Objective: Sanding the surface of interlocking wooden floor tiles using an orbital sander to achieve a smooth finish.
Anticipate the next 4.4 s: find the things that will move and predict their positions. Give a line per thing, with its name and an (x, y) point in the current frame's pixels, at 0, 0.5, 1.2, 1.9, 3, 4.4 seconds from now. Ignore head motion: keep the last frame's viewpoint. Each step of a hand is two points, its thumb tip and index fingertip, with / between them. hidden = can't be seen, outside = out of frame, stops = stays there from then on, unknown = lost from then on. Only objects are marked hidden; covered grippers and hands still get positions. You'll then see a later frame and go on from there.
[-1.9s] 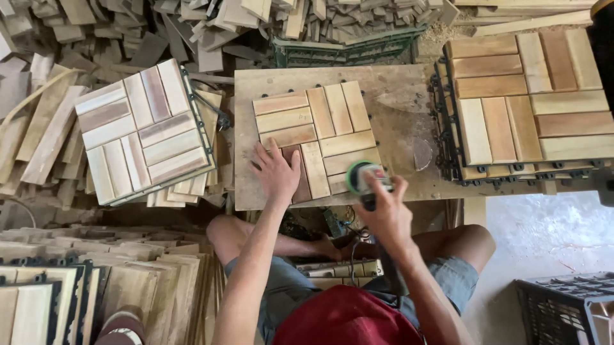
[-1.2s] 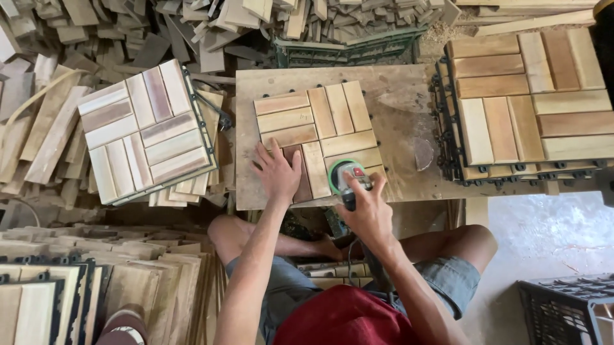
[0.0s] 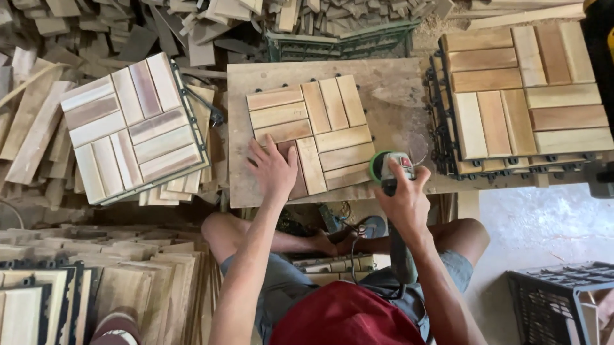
electric sander with green pad: (394, 174) (357, 178) (347, 186) (366, 180) (346, 178) (372, 176)
right hand: (377, 191)/(391, 164) (347, 200)/(353, 171) (335, 212)/(338, 180) (355, 200)/(360, 174) (336, 203)/(338, 170) (360, 195)/(366, 168)

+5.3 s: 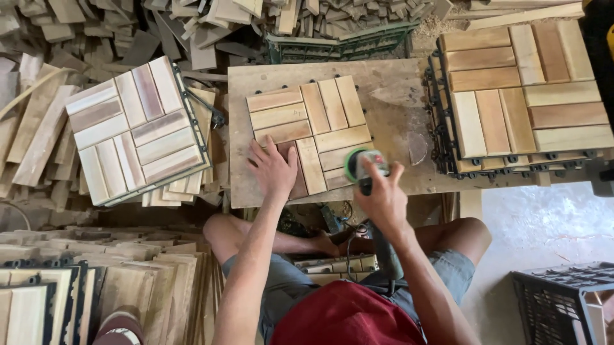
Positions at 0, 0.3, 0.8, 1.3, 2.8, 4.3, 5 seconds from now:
electric sander with green pad: (368, 171) (352, 175) (375, 170) (363, 171) (373, 173) (347, 160) (352, 158)
square slatted wooden floor tile: (313, 136) (313, 136) (312, 136) (312, 136) (314, 138) (316, 120) (315, 120)
left hand: (294, 151)/(267, 137) (294, 151)/(266, 137) (294, 150)/(266, 137) (294, 150)/(266, 137) (317, 201)/(297, 155) (298, 158)/(276, 139) (296, 157)/(276, 140)
right hand: (360, 192)/(365, 164) (344, 201)/(349, 169) (364, 192)/(372, 163) (356, 193)/(361, 165) (362, 196)/(369, 165) (339, 182)/(341, 150) (345, 178)/(347, 146)

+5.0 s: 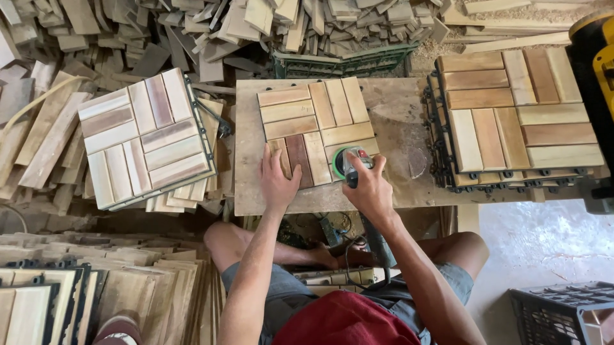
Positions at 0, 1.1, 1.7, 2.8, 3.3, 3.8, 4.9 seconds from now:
electric sander with green pad: (354, 168) (350, 174) (362, 165) (390, 165) (377, 168) (366, 171) (365, 169)
right hand: (347, 187)/(350, 156) (342, 194)/(345, 164) (354, 185)/(356, 155) (377, 181)/(385, 151) (365, 188)/(372, 156) (357, 190)/(362, 160) (358, 188)/(363, 158)

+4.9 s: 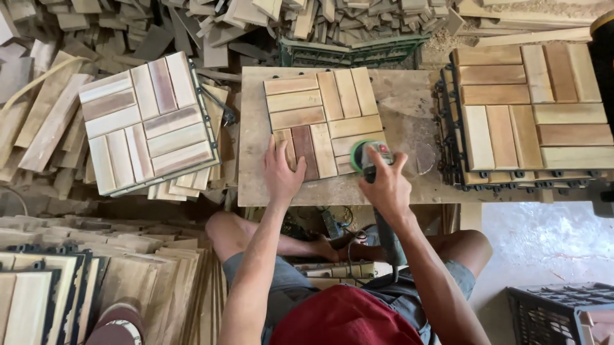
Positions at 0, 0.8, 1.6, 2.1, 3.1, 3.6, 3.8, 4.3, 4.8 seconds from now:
electric sander with green pad: (373, 163) (386, 160) (366, 163) (404, 161) (392, 162) (398, 159) (390, 162) (390, 161) (361, 164)
right hand: (365, 182)/(371, 151) (375, 179)/(384, 151) (357, 181)/(361, 152) (391, 177)/(401, 148) (380, 180)/(388, 151) (383, 175)/(392, 145) (378, 182)/(386, 153) (379, 179)/(386, 150) (353, 186)/(358, 154)

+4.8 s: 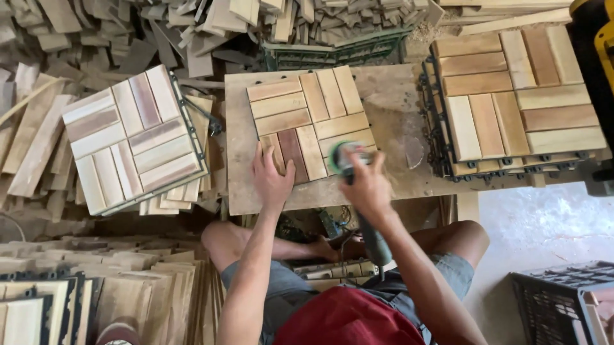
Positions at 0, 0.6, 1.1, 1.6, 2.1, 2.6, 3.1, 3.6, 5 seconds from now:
electric sander with green pad: (349, 163) (389, 155) (395, 156) (392, 159) (390, 156) (335, 161) (377, 155) (383, 149) (386, 146)
right hand: (343, 186)/(346, 153) (375, 173)/(384, 143) (384, 173)/(392, 143) (379, 179)/(389, 145) (381, 174)/(388, 141) (332, 189)/(329, 153) (372, 178)/(375, 147) (377, 169)/(380, 138) (378, 165)/(384, 133)

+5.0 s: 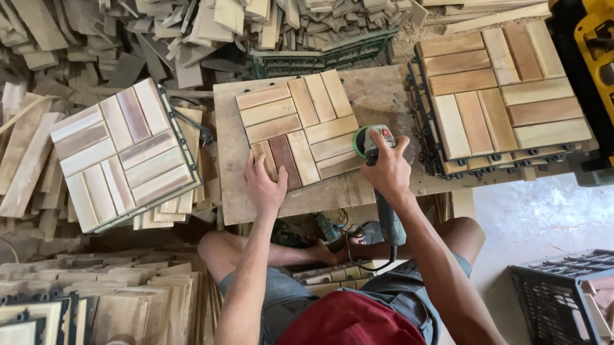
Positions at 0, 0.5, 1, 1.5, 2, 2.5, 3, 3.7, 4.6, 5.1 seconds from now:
electric sander with green pad: (376, 147) (329, 162) (368, 152) (352, 160) (374, 151) (330, 164) (370, 154) (383, 156) (370, 166) (356, 163)
right hand: (369, 166)/(373, 134) (327, 188)/(321, 155) (364, 174)/(365, 142) (349, 181)/(347, 150) (370, 173)/(371, 142) (326, 191)/(321, 156) (366, 175)/(366, 143) (374, 175)/(379, 143) (365, 188)/(368, 155) (352, 187)/(352, 154)

